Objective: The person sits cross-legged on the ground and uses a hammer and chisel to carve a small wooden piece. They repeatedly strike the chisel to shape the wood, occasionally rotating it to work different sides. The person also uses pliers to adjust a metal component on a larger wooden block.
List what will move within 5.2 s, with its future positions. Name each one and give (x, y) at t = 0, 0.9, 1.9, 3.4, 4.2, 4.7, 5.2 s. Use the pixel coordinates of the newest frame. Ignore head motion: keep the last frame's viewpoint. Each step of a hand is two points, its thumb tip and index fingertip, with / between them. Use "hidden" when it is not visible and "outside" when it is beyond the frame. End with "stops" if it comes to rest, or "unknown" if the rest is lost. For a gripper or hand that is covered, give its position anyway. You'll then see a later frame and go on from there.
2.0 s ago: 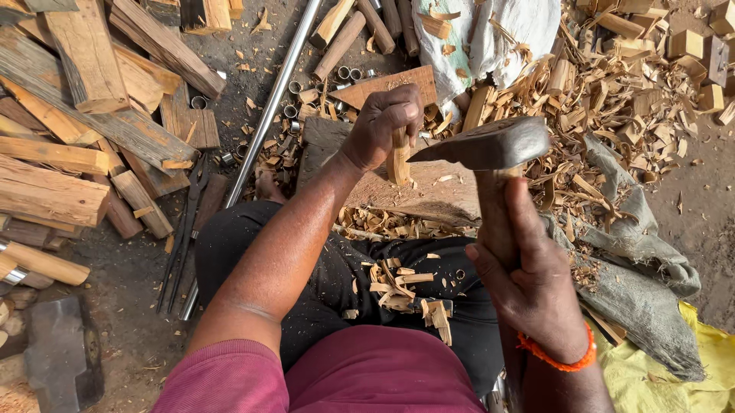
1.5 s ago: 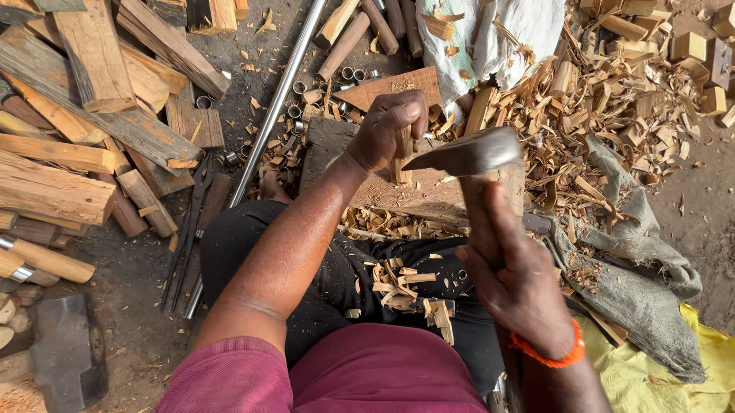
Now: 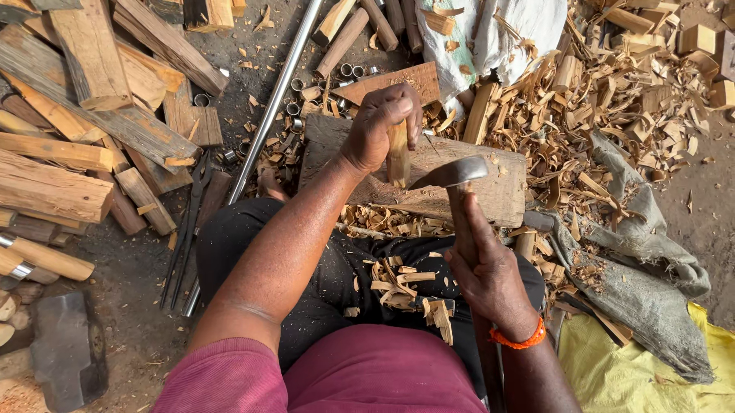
steel-headed adze hammer with wooden handle: (458, 201) (538, 244) (516, 154) (493, 161) (435, 175) (420, 185) (423, 204)
small carved wooden peg: (397, 149) (427, 184) (443, 123) (422, 130) (415, 128) (401, 135) (396, 151)
left hand: (406, 107)/(406, 128) (448, 136)/(443, 155) (462, 72)/(457, 97) (439, 81)/(435, 102) (426, 91)/(423, 111) (412, 92)/(410, 113) (407, 106)/(407, 126)
right hand: (450, 256)/(475, 198) (507, 302)/(568, 240) (503, 218)/(533, 149) (479, 218)/(507, 152) (444, 229)/(449, 167) (430, 236)/(434, 175) (423, 251)/(432, 193)

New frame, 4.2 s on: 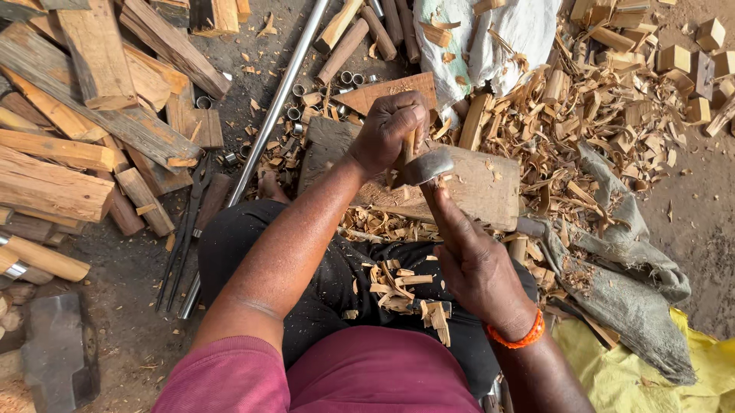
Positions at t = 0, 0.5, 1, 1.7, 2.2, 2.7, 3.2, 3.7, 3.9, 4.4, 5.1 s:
steel-headed adze hammer with wooden handle: (432, 195) (417, 206) (420, 225) (435, 219) (526, 199) (546, 199) (493, 211) (515, 228) (439, 208) (424, 223) (440, 223)
small carved wooden peg: (410, 147) (396, 154) (391, 170) (395, 165) (411, 158) (411, 156) (402, 170) (387, 180) (383, 179) (380, 179) (389, 185)
left hand: (421, 110)/(418, 130) (407, 111)/(405, 132) (402, 125)/(402, 145) (403, 114)/(405, 140) (429, 119)/(424, 136) (427, 113)/(423, 131) (414, 125)/(410, 144) (399, 137)/(399, 161) (396, 132)/(395, 155) (394, 133)/(394, 157) (397, 137)/(402, 167)
right hand: (441, 250)/(446, 187) (427, 258)/(432, 196) (421, 273)/(430, 214) (430, 271)/(451, 211) (491, 253)/(548, 172) (510, 249)/(573, 173) (475, 267)/(511, 203) (481, 280)/(536, 207) (433, 263)/(458, 187) (423, 276)/(444, 204) (442, 281)/(458, 221)

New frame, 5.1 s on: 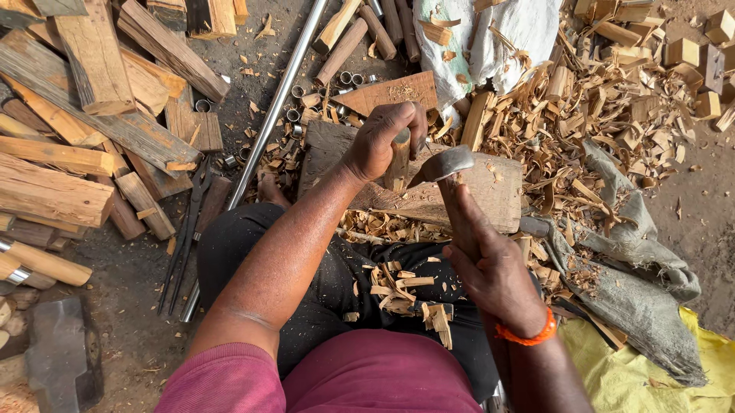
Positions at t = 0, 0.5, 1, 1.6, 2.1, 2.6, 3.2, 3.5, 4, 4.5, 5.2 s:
steel-headed adze hammer with wooden handle: (450, 195) (438, 195) (452, 191) (461, 197) (467, 197) (478, 202) (431, 188) (413, 183) (411, 161) (425, 188) (437, 204)
small carved wooden peg: (399, 159) (398, 161) (391, 159) (390, 158) (386, 156) (381, 155) (379, 156) (378, 158) (380, 156) (363, 132) (369, 148)
left hand: (407, 108)/(411, 142) (414, 121)/(407, 145) (407, 113)/(408, 139) (401, 108)/(401, 137) (394, 100)/(397, 127) (386, 99)/(388, 124) (389, 115)/(386, 131) (379, 124)/(379, 135) (407, 96)/(397, 112) (346, 68)/(349, 93) (363, 74)/(381, 115)
right hand: (452, 255)/(470, 190) (457, 252)/(481, 179) (456, 248)/(484, 178) (456, 259)/(485, 188) (459, 260)/(490, 190) (457, 258)/(496, 184) (429, 245)/(441, 183) (414, 237)/(423, 180) (402, 222)/(421, 160) (418, 242)/(439, 182) (422, 260)/(451, 197)

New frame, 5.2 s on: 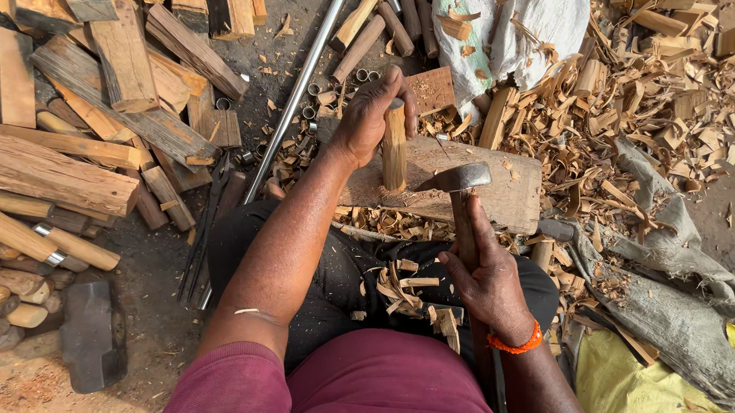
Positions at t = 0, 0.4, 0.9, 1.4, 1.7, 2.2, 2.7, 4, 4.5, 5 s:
steel-headed adze hammer with wooden handle: (461, 204) (498, 208) (507, 201) (524, 202) (453, 197) (452, 201) (452, 199) (444, 200) (454, 197) (472, 197)
small carved wooden peg: (394, 147) (405, 157) (408, 163) (412, 168) (414, 165) (411, 164) (412, 159) (425, 156) (424, 161) (417, 156)
left hand: (390, 74)/(407, 114) (419, 107)/(420, 132) (427, 119)/(425, 138) (432, 125)/(426, 144) (434, 126)/(429, 141) (432, 120)/(427, 136) (429, 113)/(429, 130) (441, 97)/(431, 121) (435, 91)/(420, 115) (434, 95)/(432, 116)
right hand: (444, 259)/(476, 198) (479, 268)/(515, 193) (484, 265)/(532, 183) (494, 266)/(549, 186) (453, 255)/(470, 183) (450, 256)/(467, 186) (450, 255)/(469, 183) (450, 255)/(467, 191) (452, 251)/(471, 185) (460, 253)/(486, 183)

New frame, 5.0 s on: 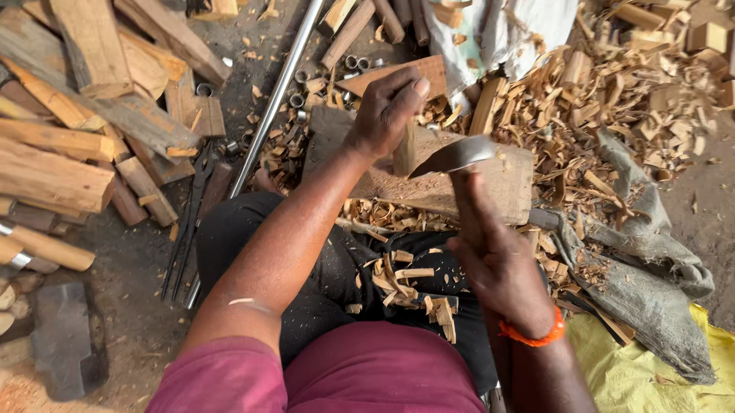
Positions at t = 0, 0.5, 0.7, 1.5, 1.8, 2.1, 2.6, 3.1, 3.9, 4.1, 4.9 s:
steel-headed adze hammer with wooden handle: (462, 186) (457, 193) (461, 200) (501, 213) (493, 190) (447, 185) (441, 184) (443, 182) (517, 198) (440, 189) (468, 197)
left hand: (424, 81)/(420, 102) (402, 72)/(413, 103) (408, 78)/(415, 113) (421, 105)/(419, 125) (417, 98)/(419, 118) (423, 100)/(419, 122) (421, 96)/(417, 118) (424, 98)/(419, 118) (416, 101)/(414, 128) (417, 95)/(416, 121) (409, 82)/(413, 109)
right hand: (449, 242)/(476, 171) (448, 248)/(475, 184) (448, 249)/(479, 190) (479, 260)/(517, 180) (479, 254)/(517, 179) (448, 237)/(464, 164) (438, 237)/(456, 167) (443, 237)/(461, 166) (488, 252)/(539, 179) (440, 242)/(454, 174) (451, 249)/(480, 182)

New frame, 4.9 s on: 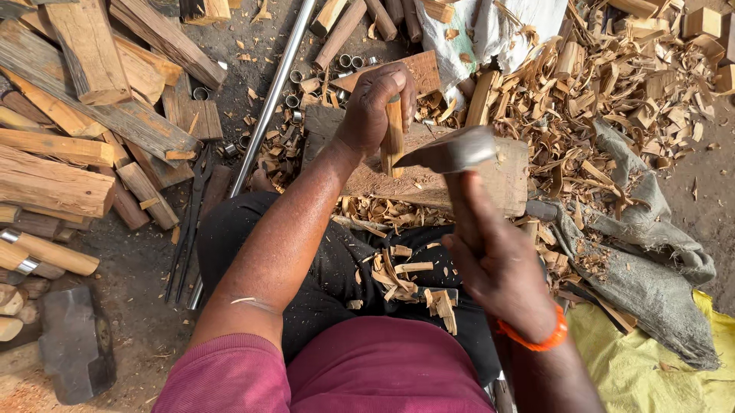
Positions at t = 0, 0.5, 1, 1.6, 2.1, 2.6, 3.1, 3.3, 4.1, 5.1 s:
steel-headed adze hammer with wooden handle: (458, 189) (433, 178) (442, 181) (489, 192) (466, 188) (452, 183) (443, 187) (464, 185) (475, 173) (476, 174)
small carved wooden peg: (393, 134) (398, 132) (395, 131) (399, 142) (400, 137) (391, 135) (398, 140) (396, 133) (403, 78) (398, 120)
left hand: (398, 78)/(403, 105) (402, 77)/(405, 98) (399, 64)/(403, 94) (414, 94)/(407, 114) (411, 85)/(407, 104) (400, 81)/(400, 112) (414, 89)/(411, 121) (402, 71)/(404, 103) (365, 50)/(353, 64) (395, 87)/(413, 88)
right hand: (445, 242)/(469, 174) (435, 233)/(449, 164) (437, 231)/(455, 168) (469, 242)/(504, 175) (453, 237)/(476, 169) (449, 236)/(466, 167) (443, 243)/(459, 178) (454, 240)/(479, 167) (463, 222)/(491, 165) (461, 225)/(496, 169)

